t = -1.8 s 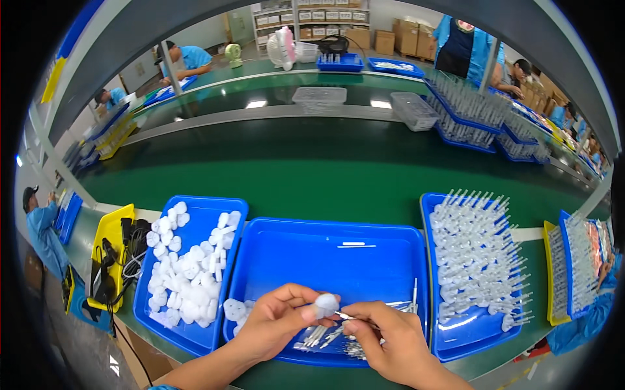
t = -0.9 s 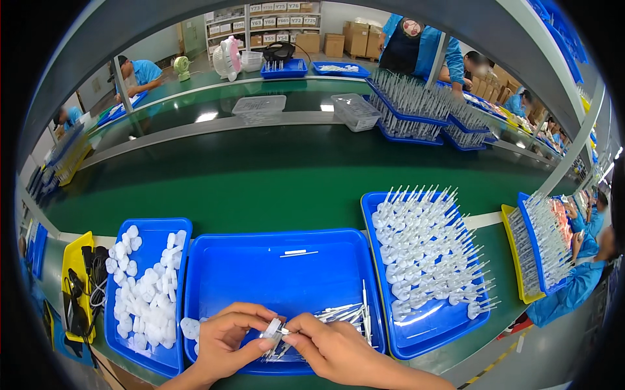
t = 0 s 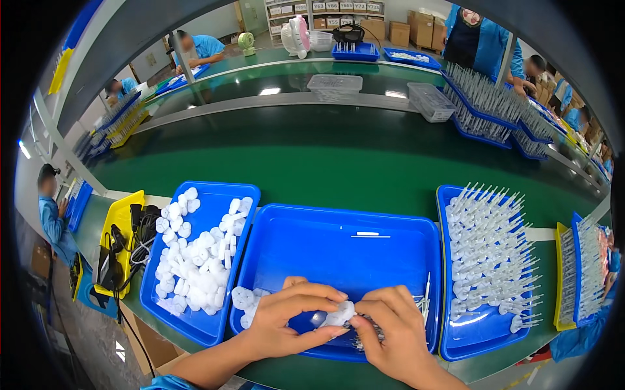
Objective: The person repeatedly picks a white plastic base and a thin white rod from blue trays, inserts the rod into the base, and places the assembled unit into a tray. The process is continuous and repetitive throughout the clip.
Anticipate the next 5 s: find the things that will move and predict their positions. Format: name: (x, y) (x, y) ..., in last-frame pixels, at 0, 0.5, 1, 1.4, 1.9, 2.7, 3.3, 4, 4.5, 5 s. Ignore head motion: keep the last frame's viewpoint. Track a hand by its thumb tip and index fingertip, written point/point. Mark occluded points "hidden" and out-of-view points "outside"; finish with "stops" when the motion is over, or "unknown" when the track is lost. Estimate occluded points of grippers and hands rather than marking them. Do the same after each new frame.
white plastic base: (340, 313) (339, 314) (344, 311) (293, 275) (308, 275) (331, 295) (334, 305) (342, 311) (339, 308) (338, 305)
thin white rod: (323, 319) (308, 314) (294, 309) (282, 305) (328, 298) (337, 317) (341, 320) hidden hidden hidden
thin white rod: hidden hidden hidden hidden (366, 279) (348, 305) (346, 307) (337, 314) (319, 314) (317, 314)
left hand: (336, 329)/(339, 304) (334, 327)/(347, 313) (337, 325)/(347, 304) (284, 269)/(292, 259) (293, 275)/(301, 271) (327, 312)/(329, 295) (326, 319)/(333, 303) (333, 327)/(343, 310) (338, 327)/(342, 295) (335, 325)/(341, 297)
right hand: (356, 317)/(357, 310) (360, 318)/(359, 311) (354, 317)/(352, 309) (338, 329)/(331, 322) (377, 290)/(373, 274) (354, 315)/(354, 305) (350, 317)/(355, 307) (354, 319)/(359, 313) (353, 314)/(355, 304) (357, 313)/(357, 303)

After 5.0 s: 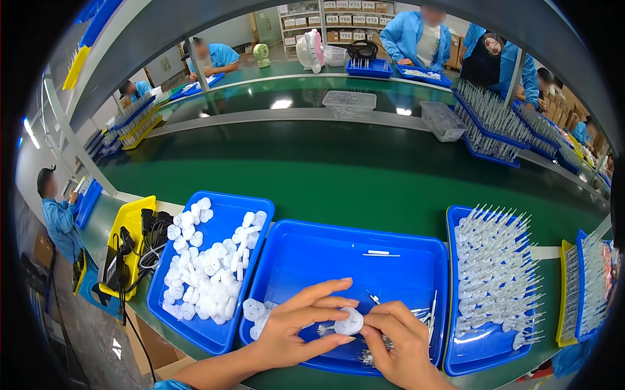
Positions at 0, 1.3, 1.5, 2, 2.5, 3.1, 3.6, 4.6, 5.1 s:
white plastic base: (349, 321) (340, 313) (342, 312) (336, 309) (334, 295) (349, 326) (332, 326) (318, 301) (343, 313)
thin white rod: hidden hidden hidden (341, 334) (337, 322) hidden hidden (310, 331) (347, 345)
thin white rod: (328, 329) hidden hidden (352, 333) (349, 319) hidden hidden (325, 330) (360, 341)
thin white rod: hidden hidden hidden hidden (374, 295) (386, 319) (360, 315) (360, 314) (364, 321)
left hand: (345, 339)/(352, 313) (338, 327)/(347, 309) (339, 327)/(349, 310) (323, 315)/(331, 295) (325, 305)/(332, 287) (332, 327)/(342, 312) (319, 324)/(326, 313) (303, 302)/(312, 291) (330, 318)/(335, 306)
right hand: (367, 329)/(367, 320) (356, 325)/(357, 317) (357, 325)/(358, 319) (363, 316)/(361, 312) (378, 304)/(377, 295) (359, 324)/(358, 316) (341, 315)/(343, 313) (363, 317)/(364, 316) (363, 326)/(364, 319)

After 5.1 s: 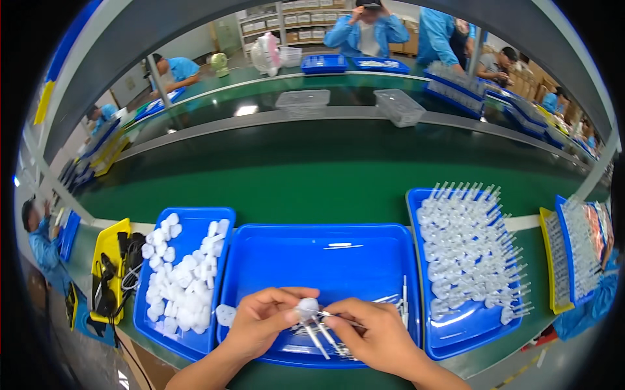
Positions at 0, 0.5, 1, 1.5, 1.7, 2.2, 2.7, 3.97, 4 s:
white plastic base: (307, 309) (312, 314) (315, 320) (320, 321) (322, 318) (318, 314) (316, 317) hidden hidden
thin white rod: (316, 340) (328, 336) (322, 353) (330, 354) (333, 345) hidden hidden hidden hidden
thin white rod: (328, 315) (325, 316) (325, 319) (325, 320) (308, 323) hidden hidden hidden hidden
left hand: (295, 316)/(298, 303) (309, 329)/(311, 313) (308, 334)/(314, 319) (313, 334)/(319, 320) (315, 334)/(318, 318) (317, 334)/(319, 317) (317, 333)/(320, 313) (282, 315)/(284, 292) (282, 314)/(284, 290)
right hand: (328, 320)/(329, 313) (327, 324)/(332, 318) (331, 325)/(334, 321) (331, 325)/(335, 320) (333, 324)/(335, 317) (332, 322)/(332, 315) (330, 323)/(329, 316) (397, 321)/(391, 305) (383, 314)/(373, 299)

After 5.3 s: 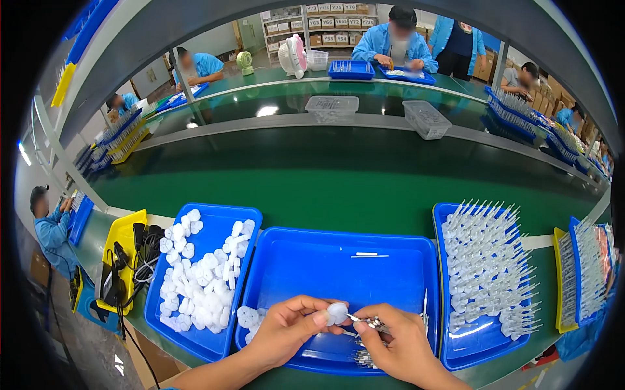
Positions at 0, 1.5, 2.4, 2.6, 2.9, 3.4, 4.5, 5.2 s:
white plastic base: (337, 313) (340, 328) (325, 313) (327, 307) (338, 316) (336, 319) (341, 328) (346, 329)
thin white rod: (355, 319) (352, 328) (347, 337) (326, 338) (356, 340) (349, 333) (353, 340) hidden
small bunch of thin white rods: (376, 324) (373, 337) (384, 319) (370, 323) (374, 330) (373, 337) (378, 341) (373, 343)
left hand: (322, 316)/(334, 308) (339, 344)/(345, 319) (320, 322)/(320, 297) (317, 304)/(328, 297) (327, 318)/(334, 312) (332, 335)/(333, 318) (332, 343)/(339, 329) (338, 347)/(344, 329)
right hand: (362, 329)/(360, 314) (357, 334)/(358, 325) (368, 327)/(362, 320) (365, 327)/(357, 317) (360, 325)/(359, 316) (357, 333)/(357, 329) stops

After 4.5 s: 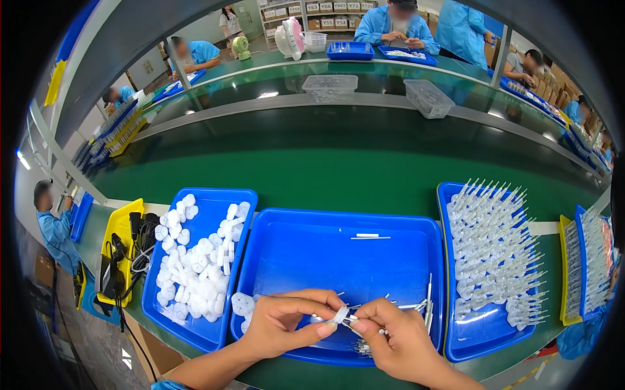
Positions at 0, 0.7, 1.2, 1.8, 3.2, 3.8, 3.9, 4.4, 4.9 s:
thin white rod: (353, 329) hidden hidden (350, 336) (340, 359) hidden hidden hidden hidden
small bunch of thin white rods: (379, 331) (374, 333) (377, 327) (376, 319) (358, 330) (376, 335) (377, 334) (378, 338) hidden
left hand: (330, 332)/(337, 318) (337, 336)/(343, 317) (339, 335)/(343, 311) (333, 320)/(337, 293) (328, 339)/(337, 320) (336, 335)/(338, 304) (337, 335)/(341, 308) (336, 334)/(345, 324) (332, 335)/(339, 295)
right hand: (355, 327)/(359, 321) (354, 327)/(359, 318) (356, 321)/(355, 313) (364, 319)/(360, 308) (352, 334)/(357, 326) (351, 323)/(354, 313) (352, 325)/(355, 315) (355, 324)/(354, 316) (357, 332)/(351, 319)

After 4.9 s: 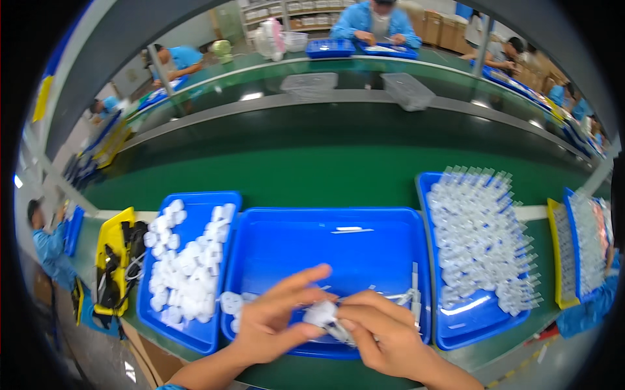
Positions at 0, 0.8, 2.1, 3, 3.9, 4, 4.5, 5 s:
white plastic base: (320, 314) (505, 296) hidden hidden hidden hidden hidden hidden
white plastic base: hidden (263, 327) (328, 301) (327, 312) (329, 310) (330, 310) (330, 313) (315, 295)
small bunch of thin white rods: hidden hidden (355, 310) (342, 316) (367, 325) (368, 325) (370, 328) (357, 307)
left hand: (317, 329)/(321, 289) (274, 340)/(266, 322) (309, 293)/(326, 296) (321, 326)/(326, 311) (332, 329)/(333, 304) (330, 329)/(334, 304) (329, 328)/(336, 315) (315, 305)/(309, 271)
right hand: (343, 325)/(335, 312) (500, 308)/(508, 300) (355, 316)/(353, 301) (342, 326)/(348, 320) (347, 315)/(347, 308) (347, 316)/(345, 308) (345, 318)/(343, 312) (353, 307)/(339, 294)

